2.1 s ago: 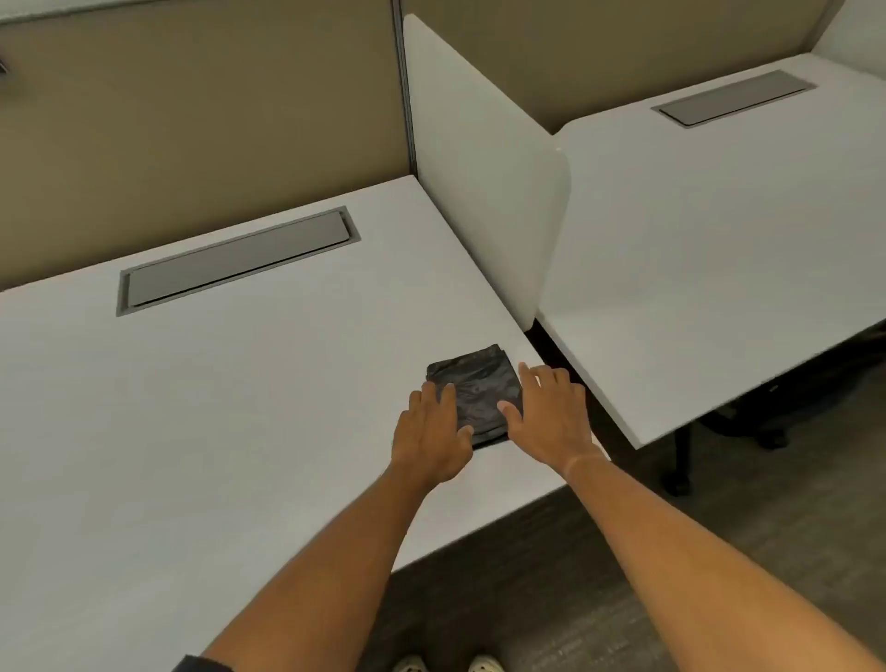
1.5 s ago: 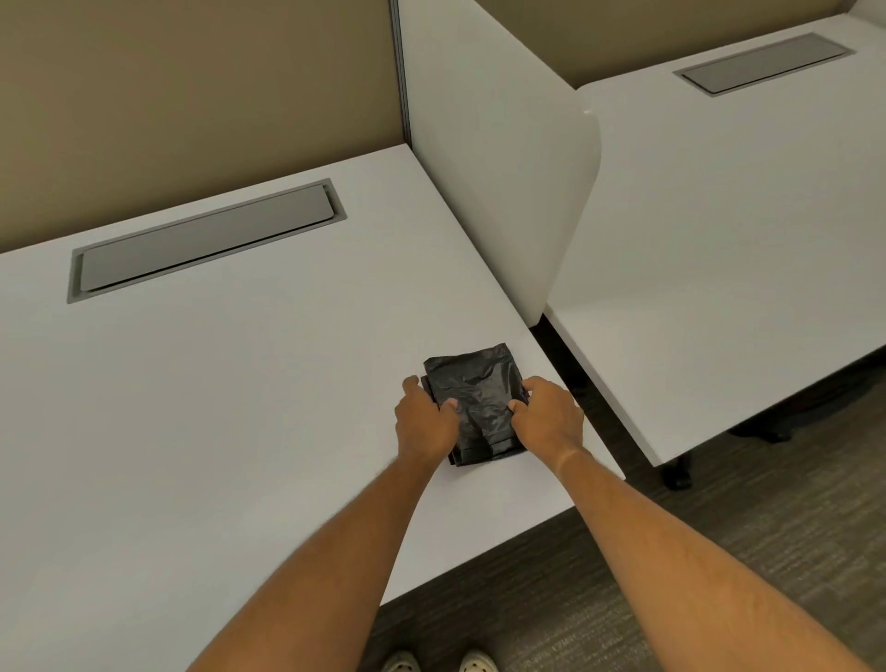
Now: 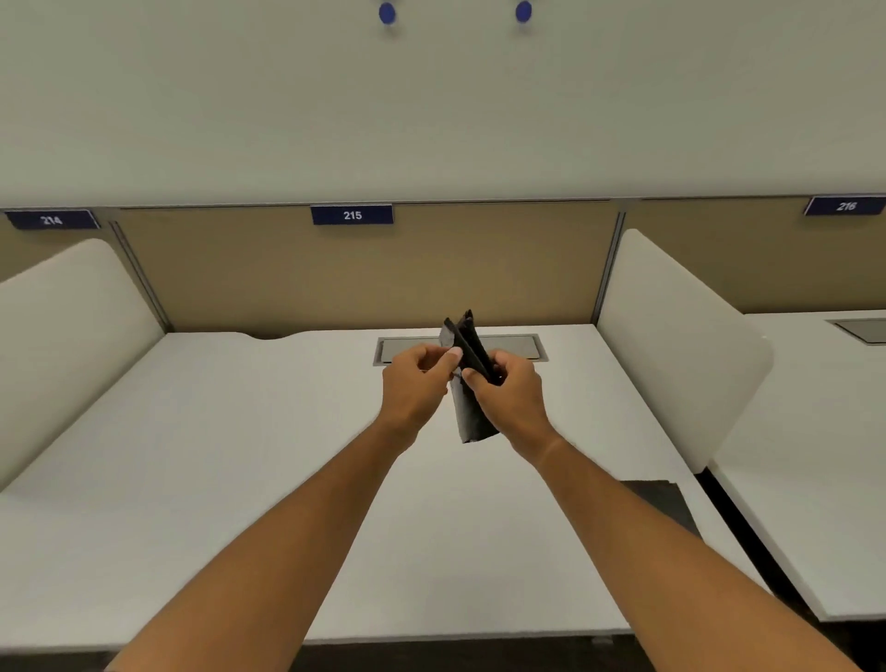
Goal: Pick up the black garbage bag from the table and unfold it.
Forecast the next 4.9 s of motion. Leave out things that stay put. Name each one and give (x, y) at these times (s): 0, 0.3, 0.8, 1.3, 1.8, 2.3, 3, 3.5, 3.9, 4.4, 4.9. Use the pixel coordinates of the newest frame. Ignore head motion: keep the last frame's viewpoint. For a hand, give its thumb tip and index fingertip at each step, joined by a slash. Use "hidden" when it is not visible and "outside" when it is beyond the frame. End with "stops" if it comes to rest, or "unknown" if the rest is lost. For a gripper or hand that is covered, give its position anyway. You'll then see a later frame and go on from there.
black garbage bag: (471, 378) (396, 383) (385, 389) (396, 376) (418, 402) (422, 390) (423, 408) (423, 412) (405, 379) (386, 343) (371, 382)
left hand: (456, 350)/(455, 356) (382, 354)/(395, 375) (360, 353)/(367, 386) (298, 358)/(301, 373) (414, 338)/(417, 355) (381, 334)/(382, 346) (249, 354)/(254, 378) (348, 278)/(330, 275) (377, 278)/(385, 284) (288, 245)/(290, 249) (307, 242)/(311, 243)
right hand: (464, 367)/(469, 367) (379, 371)/(388, 368) (397, 365)/(396, 380) (478, 347)/(467, 356) (407, 351)/(406, 363) (482, 332)/(471, 344) (560, 339)/(553, 342) (437, 263)/(432, 285) (438, 304)/(434, 284) (525, 311)/(513, 313) (390, 323)/(361, 319)

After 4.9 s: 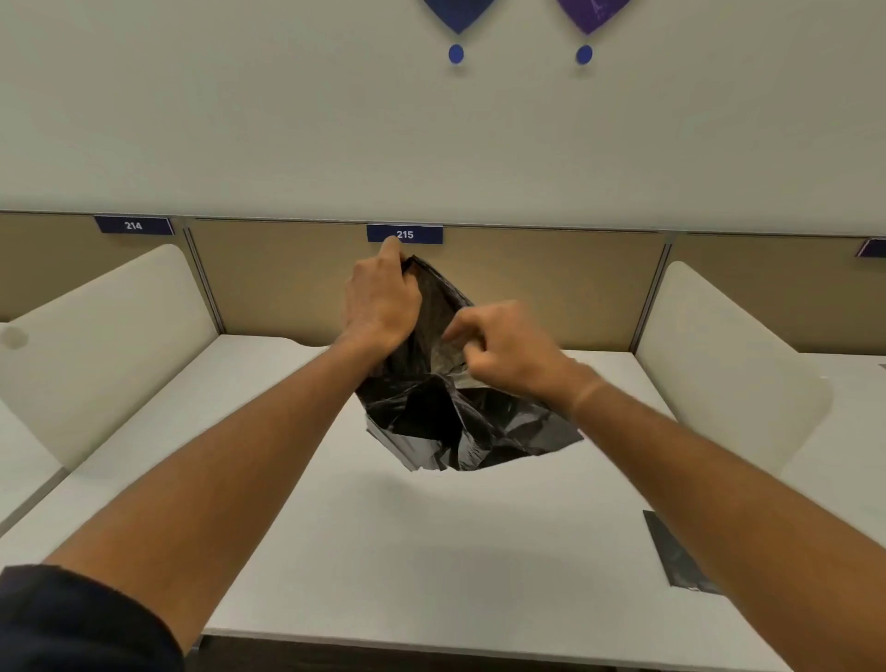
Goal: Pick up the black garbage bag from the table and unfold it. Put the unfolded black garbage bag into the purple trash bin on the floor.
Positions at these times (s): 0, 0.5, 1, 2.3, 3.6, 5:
black garbage bag: (446, 395) (438, 449) (422, 432) outside outside outside
left hand: (401, 263)/(403, 264) (381, 264)/(383, 262) (315, 290)/(319, 287) outside outside outside
right hand: (473, 341)/(445, 335) (437, 414)/(431, 400) (513, 407)/(527, 386) outside outside outside

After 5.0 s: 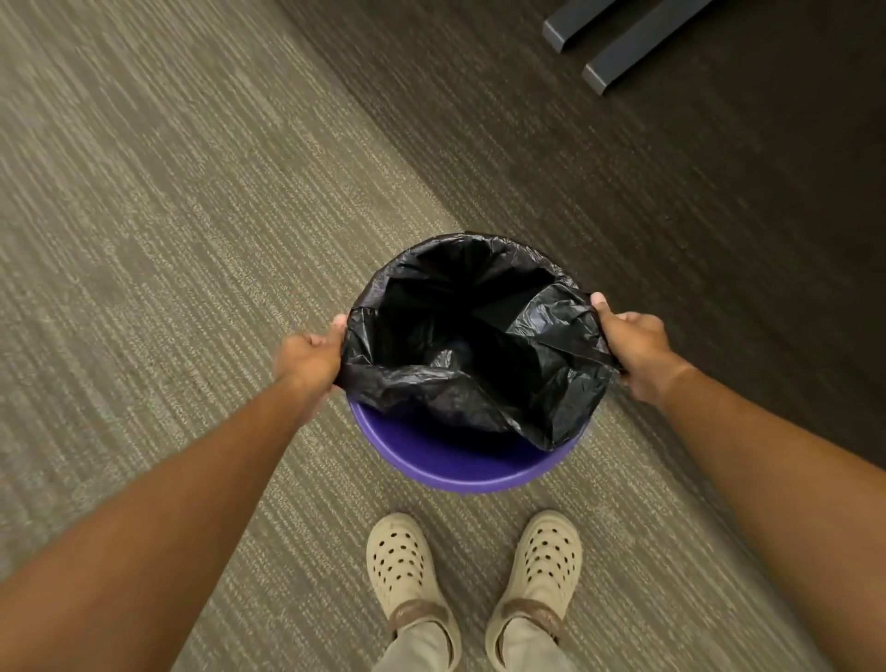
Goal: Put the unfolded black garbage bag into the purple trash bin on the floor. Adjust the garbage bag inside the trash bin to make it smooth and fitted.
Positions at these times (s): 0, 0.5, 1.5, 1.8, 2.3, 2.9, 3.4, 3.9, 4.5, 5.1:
black garbage bag: (473, 339) (478, 346) (472, 362) stops
left hand: (341, 314)/(333, 350) (346, 393)/(335, 372) (385, 490)/(390, 459) (390, 466)/(386, 451) (360, 444)/(350, 427) (440, 349)/(456, 344) (421, 323)/(441, 328) (468, 422)/(446, 378) (462, 414)/(437, 359) (455, 415)/(439, 369)
right hand: (593, 289)/(600, 324) (606, 375)/(610, 370) (576, 496)/(563, 471) (568, 483)/(558, 465) (591, 448)/(592, 412) (470, 337)/(460, 338) (493, 323)/(482, 328) (468, 403)/(464, 366) (491, 376)/(479, 326) (476, 416)/(480, 373)

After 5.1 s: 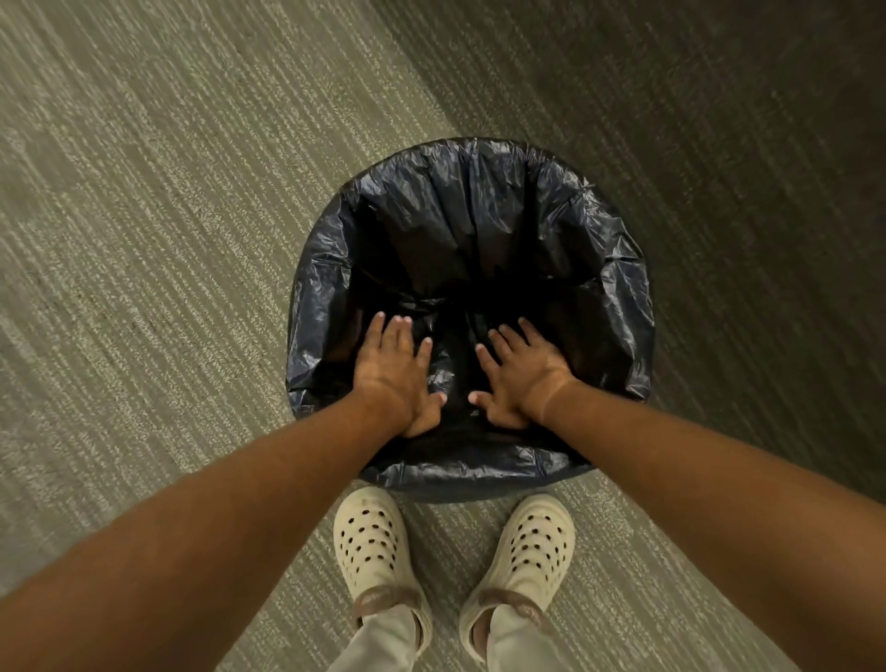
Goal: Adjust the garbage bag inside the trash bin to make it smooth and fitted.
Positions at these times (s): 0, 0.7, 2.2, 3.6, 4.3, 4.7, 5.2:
left hand: (444, 389)/(428, 329) (442, 362)/(435, 315) (443, 393)/(434, 342) (413, 151)/(386, 174) (285, 229)/(314, 275) (272, 257)/(315, 303) (278, 332)/(316, 342)
right hand: (471, 391)/(479, 336) (457, 366)/(456, 317) (465, 393)/(484, 362) (506, 110)/(527, 180) (645, 187)/(610, 242) (675, 217)/(631, 252) (677, 310)/(619, 331)

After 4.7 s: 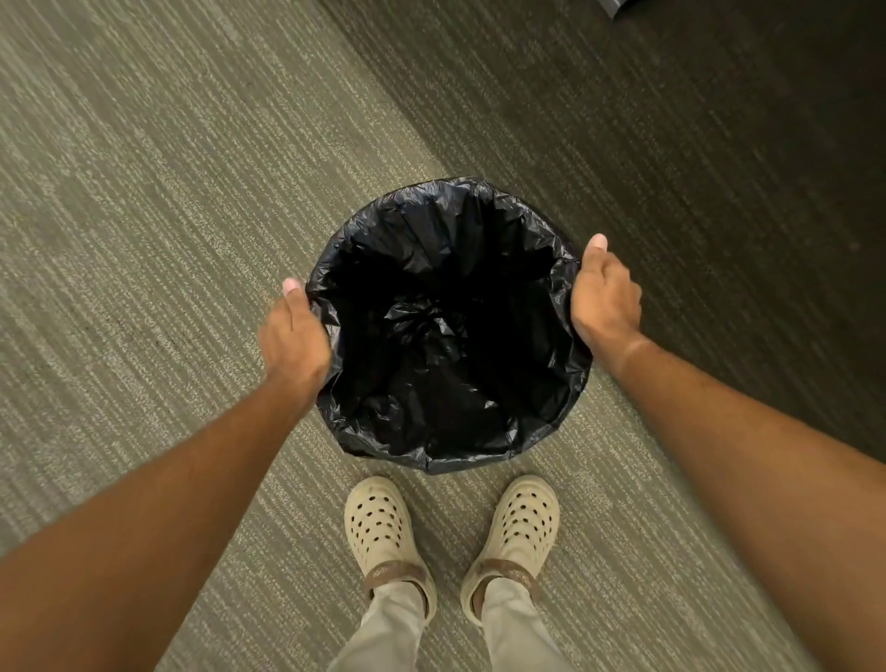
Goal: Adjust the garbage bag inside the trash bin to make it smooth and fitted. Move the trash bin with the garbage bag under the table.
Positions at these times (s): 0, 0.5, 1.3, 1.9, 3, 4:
black garbage bag: (450, 324) (448, 325) (447, 319) (448, 313) (446, 325) (553, 255)
purple trash bin: (450, 327) (450, 327) (450, 327) (450, 327) (446, 329) (561, 252)
left hand: (288, 282)/(323, 317) (294, 342)/(324, 349) (309, 410)/(327, 418) (363, 451)/(382, 467) (290, 324)/(301, 333) (390, 115)/(396, 180)
right hand: (604, 235)/(579, 262) (614, 307)/(575, 327) (589, 399)/(560, 411) (512, 451)/(510, 462) (620, 297)/(573, 328) (756, 276)/(706, 299)

